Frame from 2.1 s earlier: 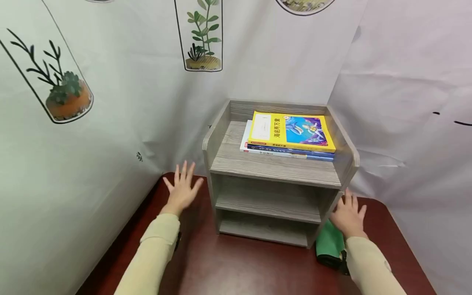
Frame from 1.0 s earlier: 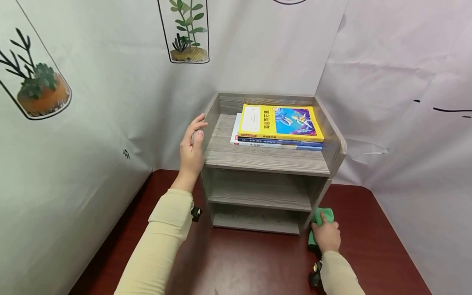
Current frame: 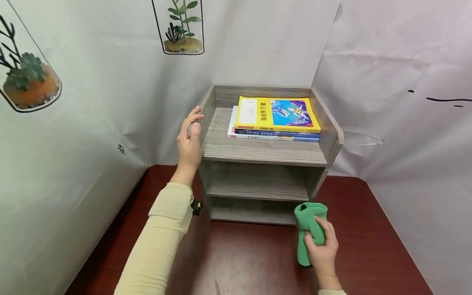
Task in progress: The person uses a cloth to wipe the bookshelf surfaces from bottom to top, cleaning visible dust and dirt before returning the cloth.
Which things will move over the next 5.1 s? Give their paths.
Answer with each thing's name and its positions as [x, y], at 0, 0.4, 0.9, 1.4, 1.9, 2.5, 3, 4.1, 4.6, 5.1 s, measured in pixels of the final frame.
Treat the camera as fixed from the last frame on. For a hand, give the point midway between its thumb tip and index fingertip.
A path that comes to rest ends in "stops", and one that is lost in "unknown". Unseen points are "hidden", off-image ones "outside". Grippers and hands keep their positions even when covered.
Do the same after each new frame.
green cleaning cloth: [308, 229] [295, 231] [294, 220] [294, 215] [293, 215] [289, 217] [285, 220] [274, 220] [268, 219] [262, 220]
right hand: [312, 227] [295, 230] [295, 215] [296, 211] [294, 213] [291, 217] [287, 219] [275, 220] [268, 220] [261, 219]

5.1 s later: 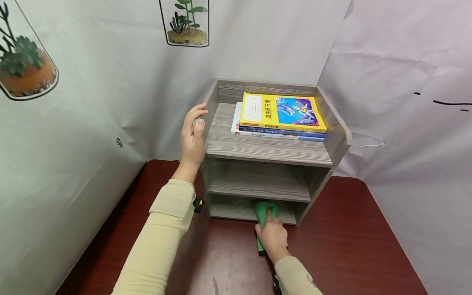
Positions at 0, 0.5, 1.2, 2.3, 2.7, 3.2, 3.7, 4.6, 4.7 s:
green cleaning cloth: [263, 219] [258, 219] [244, 215] [222, 212] [214, 212] [210, 220] [208, 217] [212, 215] [213, 215]
right hand: [262, 218] [257, 217] [243, 216] [219, 214] [211, 215] [210, 213] [208, 206] [208, 218] [209, 217]

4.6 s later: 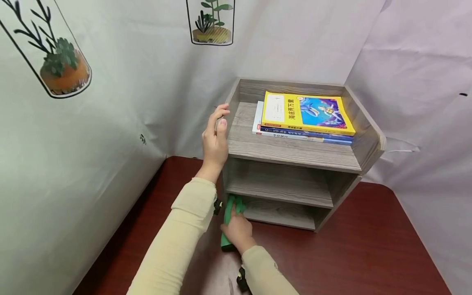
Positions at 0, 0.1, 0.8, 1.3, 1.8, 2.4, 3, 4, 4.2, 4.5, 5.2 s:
green cleaning cloth: [229, 215] [230, 214] [250, 223] [328, 200] [339, 189] [336, 191] [330, 195] [321, 205] [318, 205] [311, 204] [319, 205]
right hand: [225, 216] [226, 216] [247, 220] [327, 199] [342, 187] [339, 187] [334, 192] [324, 201] [321, 201] [312, 201] [322, 204]

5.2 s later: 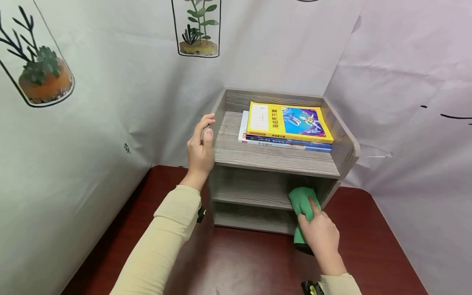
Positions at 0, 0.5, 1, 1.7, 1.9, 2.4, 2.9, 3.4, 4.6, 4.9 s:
green cleaning cloth: [303, 209] [297, 208] [289, 208] [281, 206] [279, 206] [273, 204] [266, 203] [261, 203] [254, 202] [249, 201]
right hand: [306, 208] [299, 208] [291, 207] [281, 206] [279, 206] [272, 205] [266, 205] [260, 204] [252, 204] [248, 203]

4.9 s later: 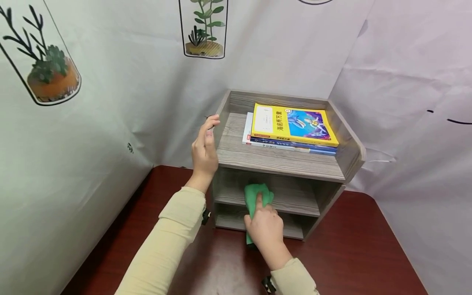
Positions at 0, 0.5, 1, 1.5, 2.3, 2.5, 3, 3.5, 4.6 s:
green cleaning cloth: [252, 203] [247, 202] [243, 201] [237, 201] [231, 199] [230, 199] [222, 197] [220, 201] [218, 202]
right hand: [251, 205] [245, 205] [241, 204] [235, 204] [229, 203] [229, 202] [220, 201] [216, 200] [216, 195]

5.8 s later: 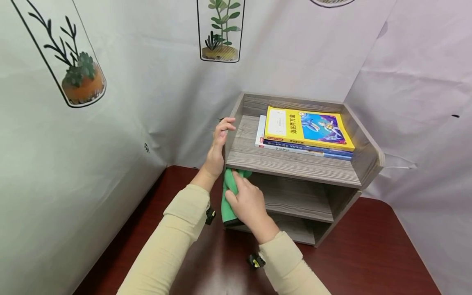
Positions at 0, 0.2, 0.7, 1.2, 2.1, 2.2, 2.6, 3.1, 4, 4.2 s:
green cleaning cloth: [229, 192] [232, 193] [237, 202] [344, 183] [351, 159] [351, 160] [348, 159] [344, 158] [329, 154] [327, 153]
left hand: [225, 132] [226, 132] [226, 132] [222, 150] [223, 171] stops
right hand: [227, 181] [227, 188] [231, 200] [333, 171] [351, 182] [351, 183] [348, 183] [341, 183] [322, 175] [319, 175]

